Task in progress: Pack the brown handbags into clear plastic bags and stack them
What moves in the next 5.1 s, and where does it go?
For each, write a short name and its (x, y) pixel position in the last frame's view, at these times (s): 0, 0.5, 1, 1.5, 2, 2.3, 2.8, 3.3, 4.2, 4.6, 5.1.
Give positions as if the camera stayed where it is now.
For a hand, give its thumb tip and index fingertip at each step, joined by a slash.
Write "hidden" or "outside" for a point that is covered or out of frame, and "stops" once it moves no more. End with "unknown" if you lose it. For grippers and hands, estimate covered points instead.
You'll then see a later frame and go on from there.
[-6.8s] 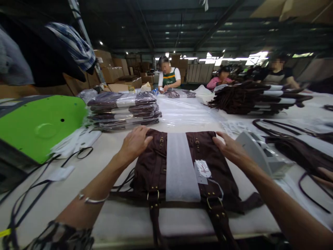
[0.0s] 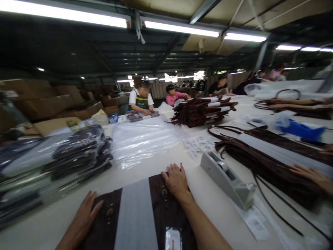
clear plastic bag: (143, 140) (143, 140) (142, 140) (142, 139) (140, 138) (138, 140) (138, 140) (142, 139) (139, 134) (117, 128) (40, 156)
left hand: (96, 204)/(95, 195) (143, 151)/(142, 144) (142, 150)/(141, 150) (142, 149)/(144, 149) (141, 140)/(141, 141) (159, 158)/(159, 145) (161, 160)/(162, 144) (147, 153)/(147, 152) (126, 106)/(128, 110) (84, 62)/(84, 84) unknown
right hand: (162, 173)/(166, 168) (164, 174)/(167, 169) (164, 177)/(166, 173) (164, 176)/(166, 171) (163, 175)/(166, 170) (169, 165)/(176, 155) (173, 165)/(188, 153) (169, 174)/(170, 166) (169, 172)/(171, 165) (168, 153)/(183, 140) (147, 155)/(150, 157)

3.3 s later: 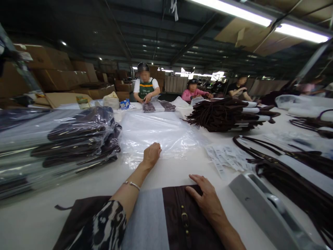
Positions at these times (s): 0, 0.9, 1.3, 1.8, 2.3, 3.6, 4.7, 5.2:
clear plastic bag: (158, 133) (159, 128) (144, 114) hidden hidden (154, 171) (162, 197) (168, 205)
left hand: (160, 150)/(160, 149) (150, 87)/(151, 94) unknown
right hand: (188, 186)/(188, 175) (189, 185)/(189, 174) (197, 163)/(219, 149) (191, 175)/(188, 173) unknown

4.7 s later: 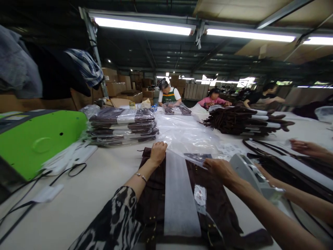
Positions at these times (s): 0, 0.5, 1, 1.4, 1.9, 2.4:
clear plastic bag: (186, 141) (189, 140) (180, 147) (179, 155) (182, 158) (182, 157)
left hand: (164, 148)/(167, 148) (176, 150)/(177, 146) (134, 143)/(139, 140) (200, 186)/(198, 177) (195, 179)/(197, 178) (198, 176)/(198, 176)
right hand: (205, 164)/(206, 168) (202, 161)/(203, 164) (210, 175)/(210, 177) (201, 182)/(202, 182) (203, 184)/(203, 185) (207, 177)/(205, 178)

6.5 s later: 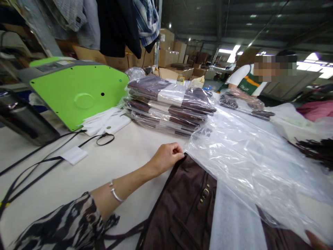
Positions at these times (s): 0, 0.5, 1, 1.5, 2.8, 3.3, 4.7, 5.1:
brown handbag with white paper band: (234, 233) (240, 238) (240, 244) (226, 230) (226, 242) (226, 242) (221, 232) outside
clear plastic bag: (245, 174) (254, 172) (257, 171) (239, 163) (256, 165) (260, 160) (252, 175) (241, 180)
left hand: (182, 157)/(181, 158) (192, 165)/(186, 177) (186, 161)/(181, 155) (182, 155)/(183, 154) (188, 133)/(188, 132) (193, 125)/(193, 126) (186, 157)/(179, 159) (171, 160)/(165, 161)

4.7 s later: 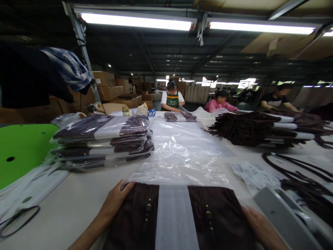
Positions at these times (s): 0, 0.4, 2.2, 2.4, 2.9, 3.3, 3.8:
brown handbag with white paper band: (176, 228) (174, 247) hidden hidden (191, 211) (192, 239) (183, 249)
clear plastic bag: (180, 167) (173, 174) hidden hidden (191, 214) outside outside
left hand: (133, 181)/(131, 186) (121, 192)/(117, 197) unknown

